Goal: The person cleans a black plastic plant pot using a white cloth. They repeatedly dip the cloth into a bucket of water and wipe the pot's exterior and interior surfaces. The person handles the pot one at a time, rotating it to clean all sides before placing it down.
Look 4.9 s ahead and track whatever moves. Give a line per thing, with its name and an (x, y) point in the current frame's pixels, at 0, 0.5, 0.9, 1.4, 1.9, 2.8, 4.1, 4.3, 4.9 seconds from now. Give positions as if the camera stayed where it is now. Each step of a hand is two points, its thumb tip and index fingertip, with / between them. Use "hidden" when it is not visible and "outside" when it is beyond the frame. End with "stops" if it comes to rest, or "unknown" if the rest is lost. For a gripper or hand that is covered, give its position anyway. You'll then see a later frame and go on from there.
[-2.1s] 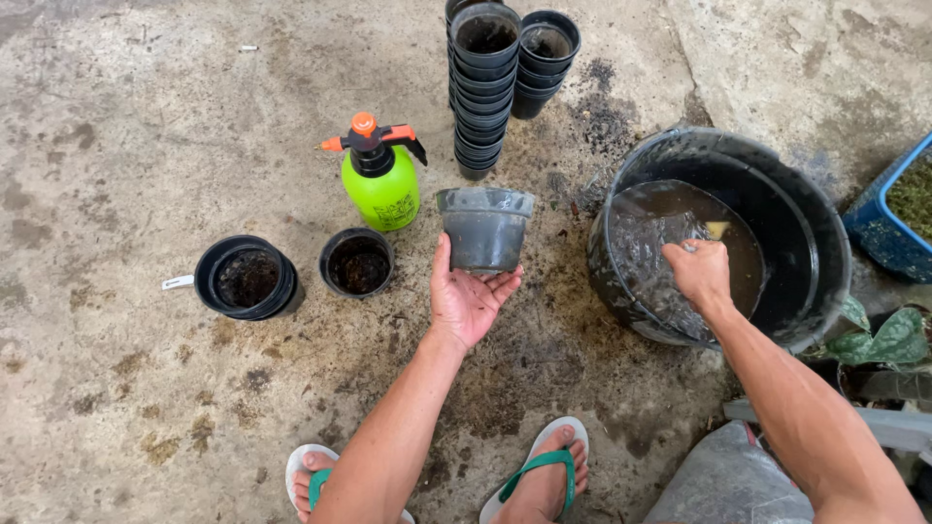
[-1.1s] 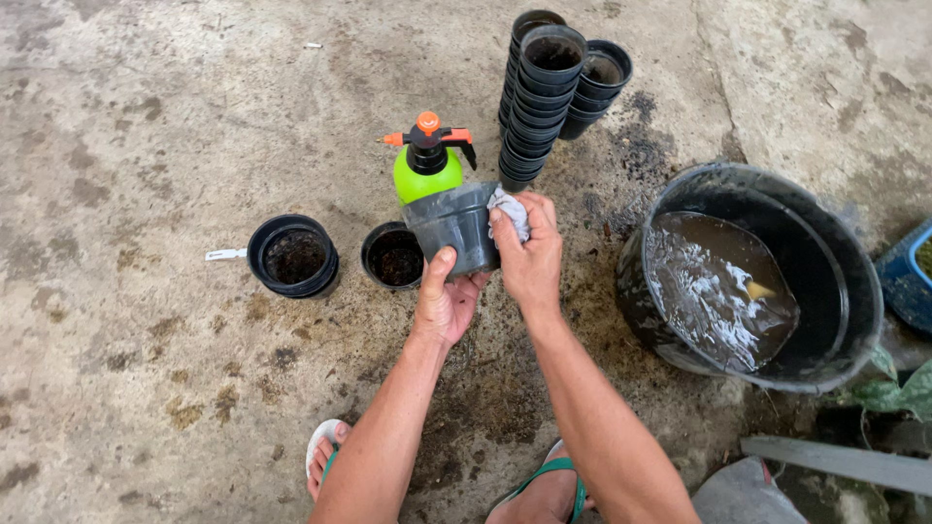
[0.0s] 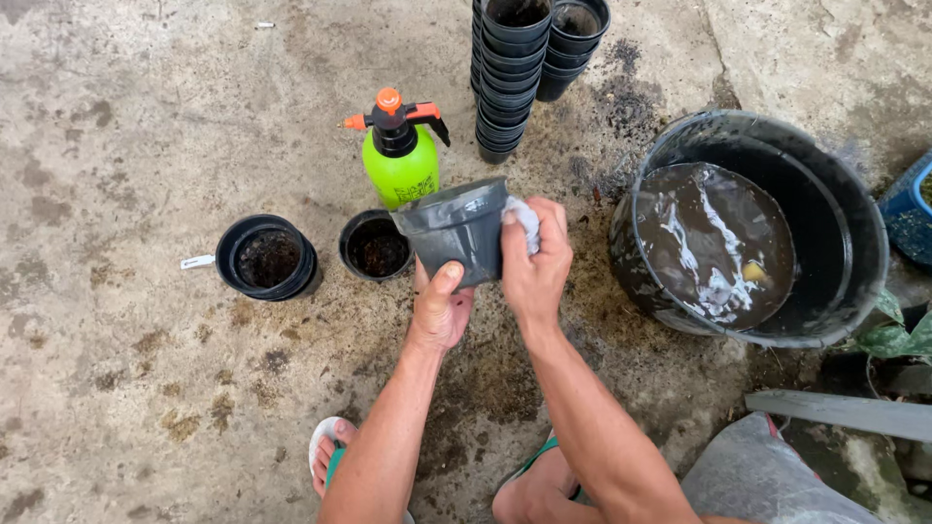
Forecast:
white cloth: (523, 223) (532, 215) (510, 226) (502, 241) (499, 235) (522, 223) (523, 224) (474, 250) (512, 220)
left hand: (455, 268)/(444, 215) (444, 265)/(470, 232) (473, 263)/(441, 225) (477, 269)/(454, 217) (456, 270)/(458, 229) (440, 270)/(421, 228) (454, 280)/(450, 227) (468, 273)/(442, 222) (441, 281)/(452, 238)
right hand: (507, 214)/(507, 206) (522, 208)/(520, 204) (495, 228)/(499, 218) (494, 241)/(497, 231) (491, 233)/(495, 223) (510, 214)/(507, 210) (511, 213)/(504, 209) (472, 248)/(477, 237) (499, 221)/(498, 216)

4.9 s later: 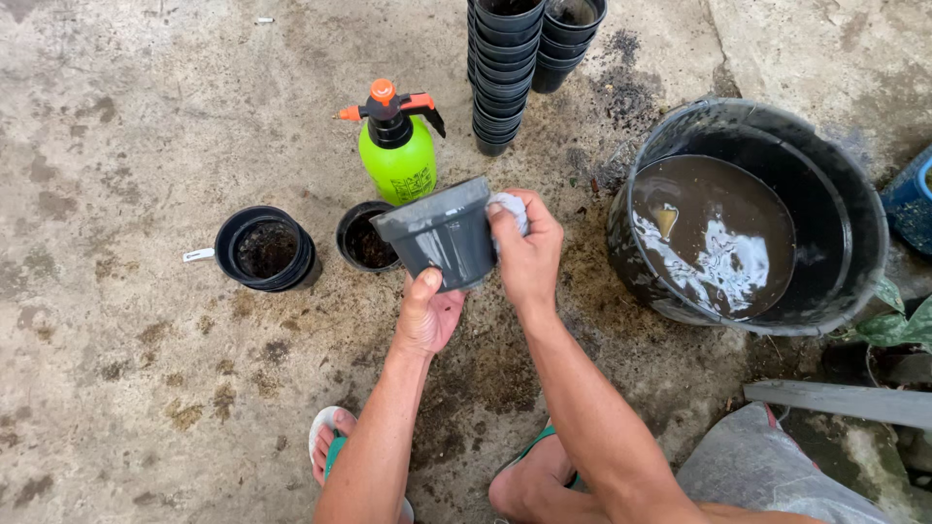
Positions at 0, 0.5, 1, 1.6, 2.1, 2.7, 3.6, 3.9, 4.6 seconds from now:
black plastic plant pot: (440, 236) (438, 221) (427, 236) (434, 241) (432, 241) (427, 223) (417, 236) (416, 226) (438, 244)
white cloth: (508, 213) (497, 211) (487, 219) (500, 221) (499, 215) (477, 211) (468, 208) (451, 216) (506, 218)
left hand: (437, 273)/(450, 232) (435, 255)/(414, 216) (425, 264)/(443, 234) (417, 275)/(449, 244) (407, 272)/(452, 233) (417, 248)/(416, 214) (397, 264)/(438, 224) (412, 252)/(443, 224) (410, 274)/(456, 234)
right hand: (495, 214)/(495, 208) (502, 217)/(494, 198) (479, 216)/(472, 210) (488, 210)/(484, 210) (493, 206)/(482, 203) (477, 216)/(477, 192) (469, 211)/(465, 191) (460, 239)/(455, 213) (495, 216)/(486, 201)

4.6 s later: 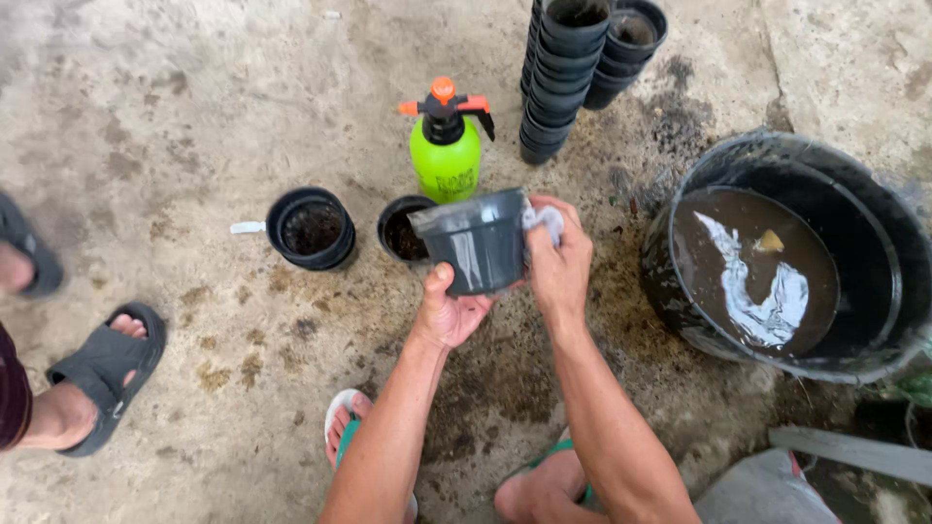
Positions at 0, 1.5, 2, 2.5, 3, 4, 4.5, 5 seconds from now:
black plastic plant pot: (475, 242) (453, 243) (454, 240) (467, 238) (486, 253) (453, 238) (455, 237) (471, 254)
white cloth: (543, 223) (511, 220) (525, 204) (530, 217) (554, 218) (499, 231) (506, 232) (536, 218)
left hand: (446, 267)/(492, 235) (459, 276)/(439, 215) (471, 274)/(431, 228) (504, 270)/(432, 221) (479, 275)/(450, 225) (490, 268)/(418, 219) (497, 269)/(402, 211) (489, 280)/(446, 222)
right hand: (532, 220)/(525, 205) (511, 219)/(519, 190) (512, 204)/(515, 174) (521, 217)/(523, 196) (549, 211)/(551, 208) (486, 240)/(492, 218) (501, 228)/(503, 217) (526, 214)/(524, 206)

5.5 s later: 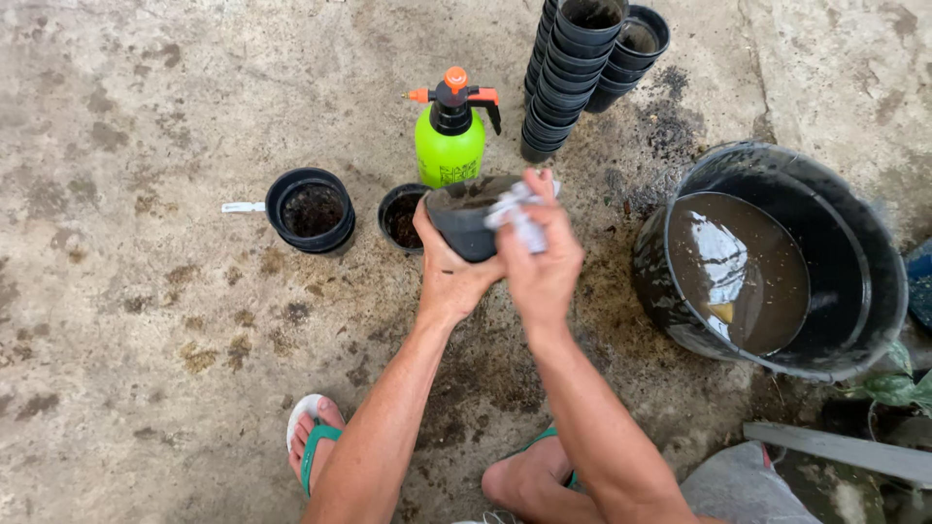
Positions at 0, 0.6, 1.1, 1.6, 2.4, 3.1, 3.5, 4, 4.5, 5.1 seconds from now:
black plastic plant pot: (475, 218) (483, 214) (491, 223) (479, 219) (472, 221) (434, 197) (465, 214) (473, 198) (488, 213) (470, 207)
white cloth: (520, 214) (531, 212) (559, 204) (519, 218) (540, 202) (468, 236) (531, 197) (514, 207) (559, 209) (512, 225)
left hand: (512, 246)/(435, 189) (520, 251)/(430, 183) (518, 255)/(471, 206) (515, 254)/(460, 203) (508, 249)/(442, 199) (420, 223)/(410, 196) (432, 226)/(451, 203) (487, 225)/(453, 185) (470, 236)/(466, 193) (478, 235)/(447, 193)
right hand: (503, 222)/(508, 211) (521, 211)/(529, 206) (543, 209)/(553, 201) (518, 224)/(519, 213) (535, 195)/(534, 186) (455, 249)/(456, 226) (527, 197)/(527, 182) (507, 209)/(509, 187) (551, 205)/(546, 189) (513, 232)/(514, 210)

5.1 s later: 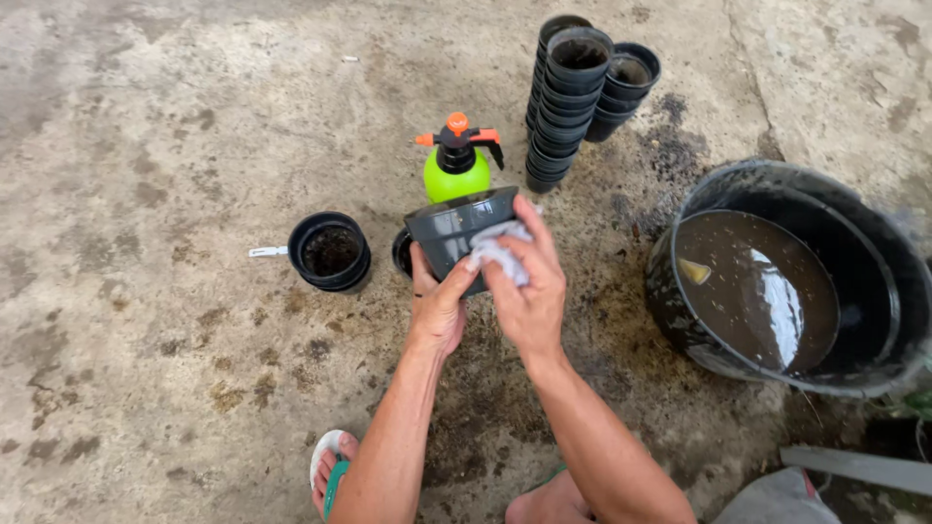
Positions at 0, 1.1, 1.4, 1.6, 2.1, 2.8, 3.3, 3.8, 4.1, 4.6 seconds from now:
black plastic plant pot: (463, 239) (471, 242) (465, 250) (460, 240) (435, 230) (436, 233) (462, 249) (477, 268) (446, 251) (457, 253)
white cloth: (499, 252) (516, 248) (536, 237) (529, 232) (477, 261) (500, 251) (497, 246) (546, 218) (474, 258) (522, 237)
left hand: (470, 264)/(443, 228) (455, 267)/(449, 229) (432, 268)/(464, 240) (429, 263)/(453, 232) (429, 255)/(439, 233) (409, 255)/(450, 238) (450, 266)/(475, 246) (448, 285)/(481, 262) (428, 272)/(453, 247) (436, 280)/(452, 241)
right hand: (502, 258)/(501, 238) (507, 254)/(505, 237) (530, 227)/(526, 216) (523, 232)/(520, 220) (470, 275)/(469, 256) (481, 268)/(477, 256) (492, 256)/(489, 241) (532, 221)/(532, 203) (459, 278)/(457, 259) (509, 243)/(506, 228)

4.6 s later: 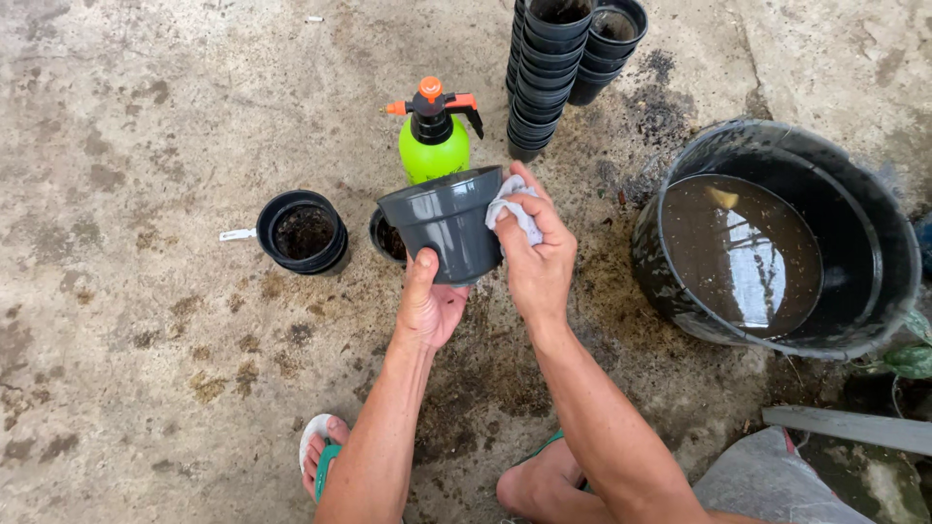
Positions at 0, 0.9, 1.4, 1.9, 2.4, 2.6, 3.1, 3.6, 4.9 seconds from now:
black plastic plant pot: (447, 226) (437, 218) (430, 228) (441, 224) (426, 214) (416, 213) (433, 226) (431, 228) (421, 216)
white cloth: (515, 208) (503, 211) (494, 210) (512, 207) (470, 233) (456, 236) (503, 216) (499, 211) (443, 230)
left hand: (425, 254)/(441, 212) (386, 235)/(431, 208) (409, 255)/(431, 219) (389, 239)/(434, 211) (397, 234)/(427, 215) (393, 242)/(424, 218) (389, 247)/(441, 218) (383, 252)/(442, 218) (394, 237)/(434, 212)
right hand: (502, 215)/(499, 198) (494, 217)/(492, 201) (484, 225)/(479, 201) (499, 213)/(496, 198) (454, 251)/(451, 225) (442, 260)/(439, 232) (486, 231)/(477, 209) (486, 219)/(482, 205) (427, 267)/(423, 219)

